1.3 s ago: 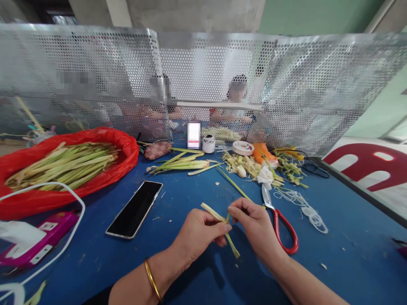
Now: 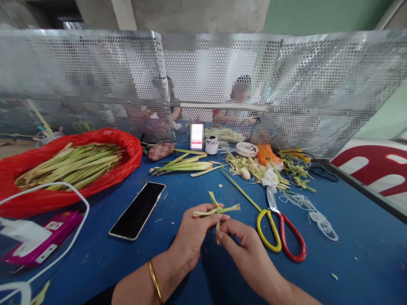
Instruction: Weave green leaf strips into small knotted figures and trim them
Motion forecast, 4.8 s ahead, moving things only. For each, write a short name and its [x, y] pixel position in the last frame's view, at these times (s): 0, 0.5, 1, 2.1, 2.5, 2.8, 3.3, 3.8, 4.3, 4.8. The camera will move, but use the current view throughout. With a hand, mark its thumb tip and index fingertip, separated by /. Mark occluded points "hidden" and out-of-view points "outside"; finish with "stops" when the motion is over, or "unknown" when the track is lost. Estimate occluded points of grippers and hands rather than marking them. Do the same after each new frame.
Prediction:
green woven leaf-strip knot: [219, 210] [216, 208] [221, 214] [226, 223] [228, 231] [229, 233] [219, 209] [224, 209] [219, 206] [227, 218]
left hand: [226, 215]/[225, 208] [224, 211]/[223, 202] [228, 215]/[225, 209] [236, 227]/[235, 227] [236, 237]/[233, 248] [235, 238]/[234, 247] [222, 203]/[224, 211] [228, 214]/[223, 204] [225, 210]/[222, 201] [233, 216]/[233, 217]
right hand: [220, 232]/[224, 248] [225, 225]/[225, 238] [226, 223]/[231, 241] [228, 214]/[231, 224] [226, 219]/[222, 219] [229, 217]/[234, 231] [244, 216]/[239, 222] [218, 224]/[218, 243] [225, 216]/[226, 235] [230, 210]/[231, 215]

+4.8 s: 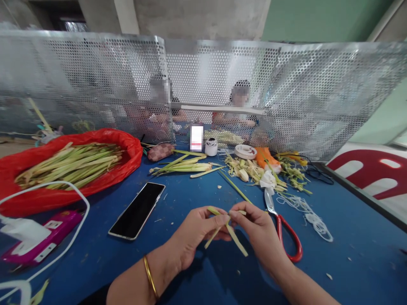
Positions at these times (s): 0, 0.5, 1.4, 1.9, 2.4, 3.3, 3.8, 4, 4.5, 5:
green woven leaf-strip knot: [226, 218] [228, 224] [219, 212] [216, 214] [213, 209] [222, 212] [223, 215] [220, 215] [222, 217] [227, 228]
left hand: [232, 216]/[232, 217] [236, 226]/[236, 228] [220, 206]/[224, 208] [219, 209]/[215, 210] [218, 205]/[213, 210] [227, 208]/[229, 212] [224, 212]/[224, 212] [225, 212]/[224, 213] [222, 209]/[231, 216] [232, 232]/[233, 240]
right hand: [228, 210]/[230, 216] [229, 214]/[231, 222] [225, 214]/[222, 224] [227, 212]/[227, 223] [224, 213]/[220, 220] [227, 215]/[224, 225] [230, 210]/[232, 224] [226, 213]/[231, 229] [232, 210]/[226, 211] [229, 216]/[226, 222]

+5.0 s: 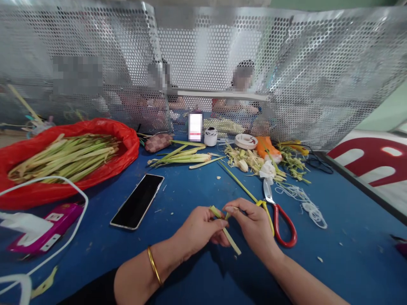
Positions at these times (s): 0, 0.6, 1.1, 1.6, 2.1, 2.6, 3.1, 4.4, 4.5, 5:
green woven leaf-strip knot: [225, 219] [222, 212] [225, 212] [216, 202] [213, 196] [221, 202] [220, 205] [222, 208] [222, 206] [218, 201]
left hand: [230, 223]/[231, 231] [226, 209]/[233, 214] [227, 208]/[231, 213] [222, 203]/[220, 199] [214, 194]/[217, 193] [226, 209]/[225, 198] [227, 209]/[225, 199] [224, 205]/[225, 199] [222, 201]/[223, 198] [219, 207]/[221, 196]
right hand: [228, 208]/[224, 213] [233, 195]/[226, 198] [236, 196]/[232, 201] [229, 210]/[228, 216] [235, 206]/[229, 197] [223, 223]/[211, 221] [228, 217]/[218, 218] [225, 210]/[224, 215] [226, 210]/[224, 216] [225, 208]/[223, 211]

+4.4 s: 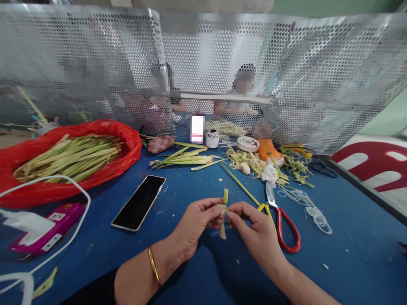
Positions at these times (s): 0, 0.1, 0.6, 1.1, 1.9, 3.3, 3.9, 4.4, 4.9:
green woven leaf-strip knot: [225, 210] [224, 208] [220, 203] [220, 208] [219, 203] [226, 209] [218, 203] [226, 216] [226, 211]
left hand: [227, 207]/[227, 202] [224, 203]/[226, 200] [221, 209]/[223, 198] [226, 206]/[226, 200] [225, 206]/[224, 199] [231, 215]/[232, 207] [220, 208]/[222, 202] [229, 228]/[233, 223] [228, 216]/[229, 211]
right hand: [227, 212]/[226, 218] [228, 213]/[226, 219] [227, 210]/[225, 214] [225, 211]/[223, 216] [223, 223]/[211, 219] [231, 204]/[233, 215] [232, 218]/[215, 215] [231, 211]/[232, 219] [230, 205]/[234, 217]

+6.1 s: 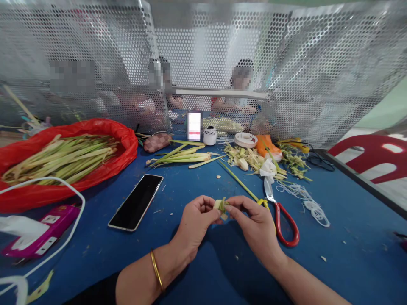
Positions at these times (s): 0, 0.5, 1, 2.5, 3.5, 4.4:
left hand: [225, 211]/[219, 209] [228, 210]/[220, 209] [223, 210]/[217, 207] [228, 213]/[221, 212] [230, 219]/[224, 209] [229, 210]/[224, 215]
right hand: [227, 205]/[225, 207] [224, 206]/[225, 201] [228, 210]/[220, 211] [226, 211]/[224, 212] [228, 210]/[231, 199] [226, 210]/[228, 203]

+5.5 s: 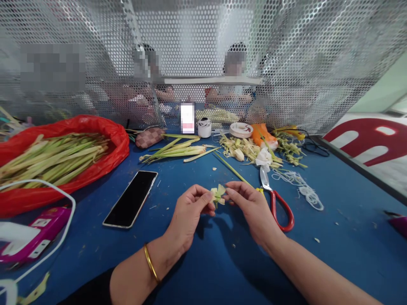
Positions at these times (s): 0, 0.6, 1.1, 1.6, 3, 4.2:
left hand: [214, 191]/[210, 200] [214, 190]/[212, 195] [215, 192]/[214, 196] [210, 188]/[208, 195] [217, 195]/[211, 191] [220, 196]/[218, 191]
right hand: [227, 188]/[228, 188] [211, 203]/[212, 202] [213, 200]/[214, 206] [214, 205]/[218, 209] [211, 208]/[215, 218] [226, 198]/[226, 207]

